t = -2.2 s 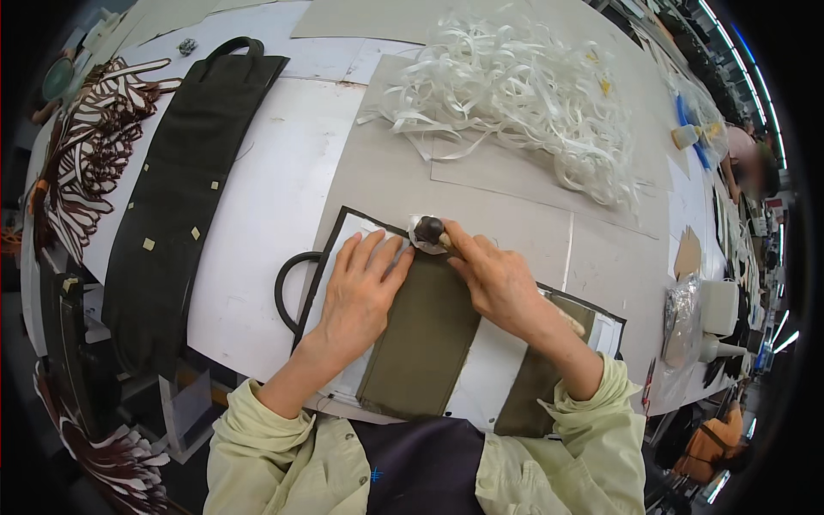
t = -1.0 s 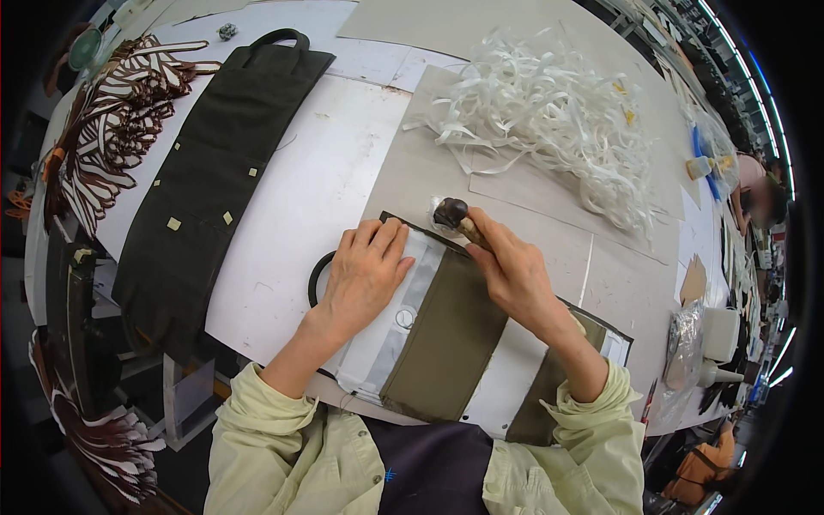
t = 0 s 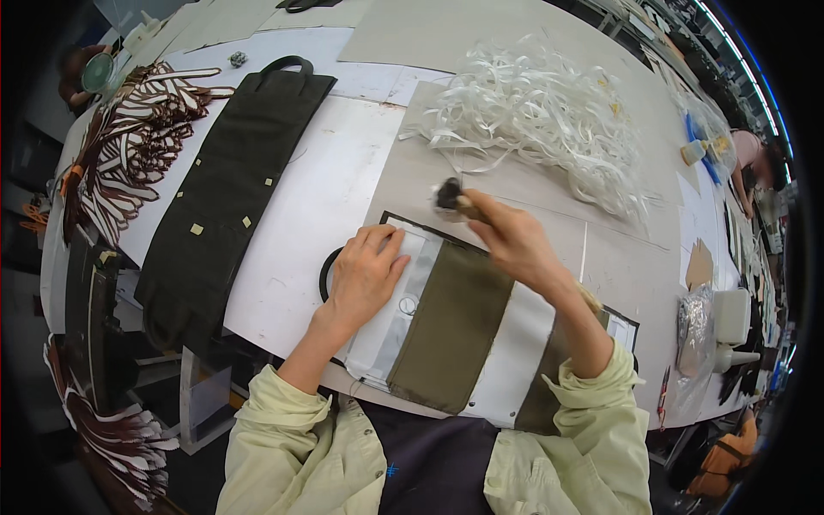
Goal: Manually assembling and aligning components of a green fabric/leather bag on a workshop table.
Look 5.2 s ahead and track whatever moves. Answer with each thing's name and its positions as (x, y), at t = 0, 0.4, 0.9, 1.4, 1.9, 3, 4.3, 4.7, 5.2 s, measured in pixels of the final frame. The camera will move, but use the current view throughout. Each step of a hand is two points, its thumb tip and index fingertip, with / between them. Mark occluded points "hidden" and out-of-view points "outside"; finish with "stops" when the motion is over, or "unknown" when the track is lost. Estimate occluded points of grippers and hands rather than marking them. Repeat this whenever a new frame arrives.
olive and white bag panel with handles: (512, 351) (510, 344) (524, 339) (554, 266) (666, 460) (637, 264) (516, 341) stops
hammer with wooden handle: (512, 239) (660, 366) (657, 357) stops
white tape strip: hidden hidden hidden hidden hidden hidden (545, 154) (571, 187) (617, 258)
left hand: (402, 259)/(401, 234) (360, 243)/(358, 217) (320, 226)/(332, 207) (323, 105)/(325, 85) unknown
right hand: (478, 229)/(473, 196) (654, 354)/(666, 342) (653, 363)/(657, 357) (672, 319)/(669, 316) unknown

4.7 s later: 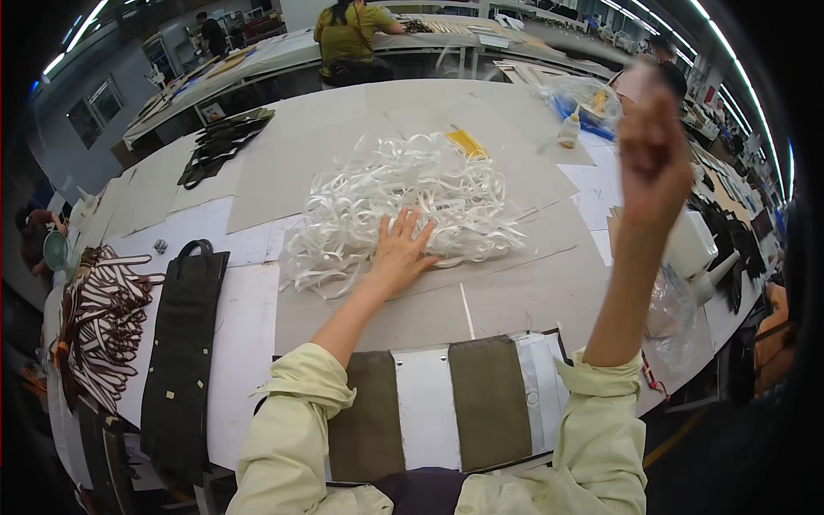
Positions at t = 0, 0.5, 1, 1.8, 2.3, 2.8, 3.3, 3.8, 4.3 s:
white tape strip: (405, 275) (433, 327) (417, 347) (417, 353) (419, 367) (403, 360) (395, 356) stops
left hand: (437, 259)/(434, 220) (406, 178)/(430, 149) (328, 361)/(333, 367) (294, 351)/(292, 355) (308, 367)/(314, 369) (317, 398)/(311, 376) stops
right hand: (672, 105)/(655, 95) (486, 313)/(490, 309) (504, 338)/(500, 339) (539, 334)/(543, 338) (332, 376)/(327, 357) (317, 361)/(330, 360) stops

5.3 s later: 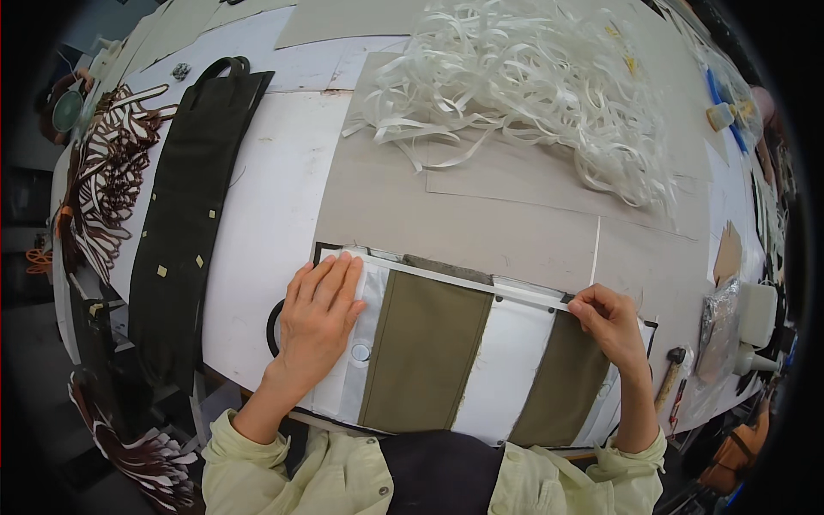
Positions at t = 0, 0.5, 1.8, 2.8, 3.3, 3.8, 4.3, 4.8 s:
olive and white bag panel with handles: (507, 367) (507, 364) (500, 363) (497, 362) (491, 361) (507, 364) stops
white tape strip: (493, 290) (495, 294) (502, 293) (500, 288) (514, 291) (513, 291) (509, 289) (506, 284)
left hand: (359, 303)/(355, 262) (384, 330)/(370, 268) (467, 329)/(498, 287) (499, 333)/(531, 300) (503, 331)/(531, 301) (495, 328)/(540, 301) (517, 331)/(550, 298) (558, 334)/(599, 311)
right hand: (571, 305)/(576, 311) (566, 298)/(570, 307) (553, 298)/(563, 302) (550, 300)/(560, 298) (644, 325)/(643, 328) (628, 319)/(626, 323) (627, 318)/(626, 319) (622, 315)/(623, 315)

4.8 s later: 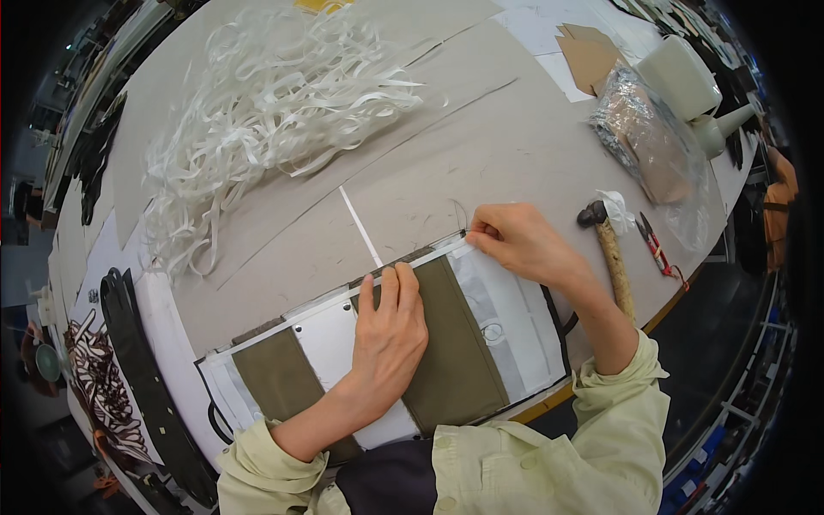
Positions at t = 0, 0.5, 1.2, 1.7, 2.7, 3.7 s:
olive and white bag panel with handles: (350, 370) (352, 372) (352, 370) (351, 371) (365, 382) (344, 390)
left hand: (400, 311)/(422, 261) (444, 283)/(456, 238) (449, 285)/(464, 238) (455, 285)/(464, 242) (224, 365)/(210, 340) (220, 357)/(216, 356)
right hand: (471, 236)/(479, 233) (467, 235)/(476, 232) (501, 244)/(495, 236) (502, 253)/(481, 236) (240, 338)/(231, 328) (232, 344)/(225, 345)

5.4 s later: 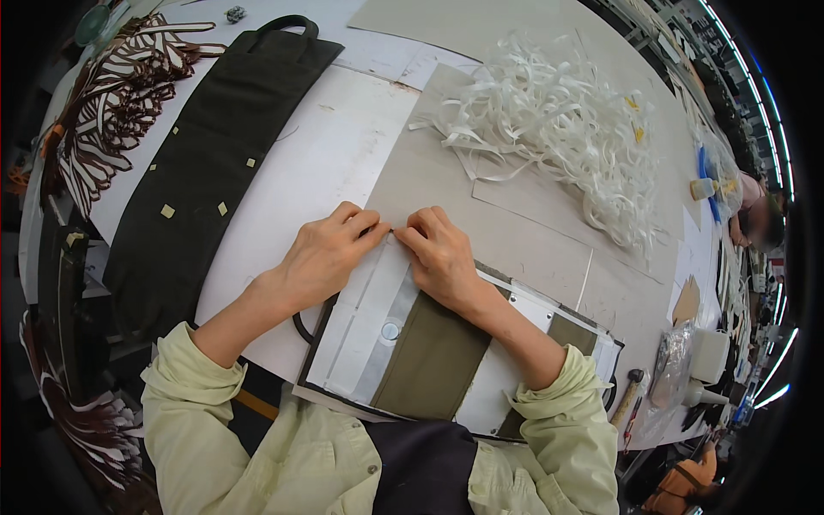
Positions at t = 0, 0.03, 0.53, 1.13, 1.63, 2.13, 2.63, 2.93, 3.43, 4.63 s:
right hand: (416, 249)/(404, 238) (416, 249)/(404, 238) (412, 253)/(405, 244) (412, 242)/(407, 233) (420, 259)/(409, 247) (418, 257)/(412, 248) (428, 262)/(418, 253) (431, 258)/(425, 252) (439, 267)/(429, 254) (479, 288)/(462, 270)

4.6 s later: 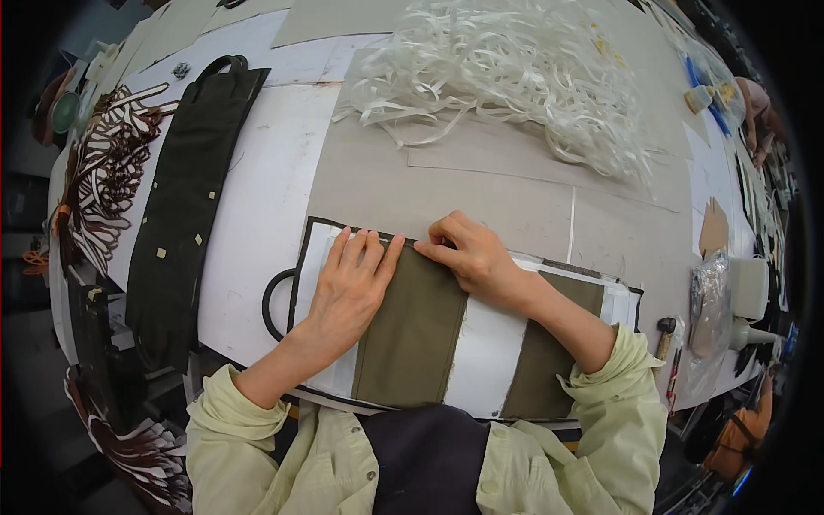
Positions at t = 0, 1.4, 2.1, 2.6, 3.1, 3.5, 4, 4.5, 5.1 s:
left hand: (371, 279)/(391, 234) (418, 290)/(443, 245) (423, 294)/(448, 250) (426, 293)/(459, 251) (442, 289)/(473, 250) (447, 291)/(480, 251) (462, 299)/(493, 261) (484, 303)/(509, 264) (486, 309)/(525, 277)
right hand: (448, 259)/(417, 244) (479, 265)/(465, 255) (488, 263)/(473, 253) (485, 262)/(478, 250) (497, 268)/(488, 256) (513, 273)/(505, 262) (520, 270)/(519, 264) (531, 285)/(528, 273) (545, 298)/(539, 282)

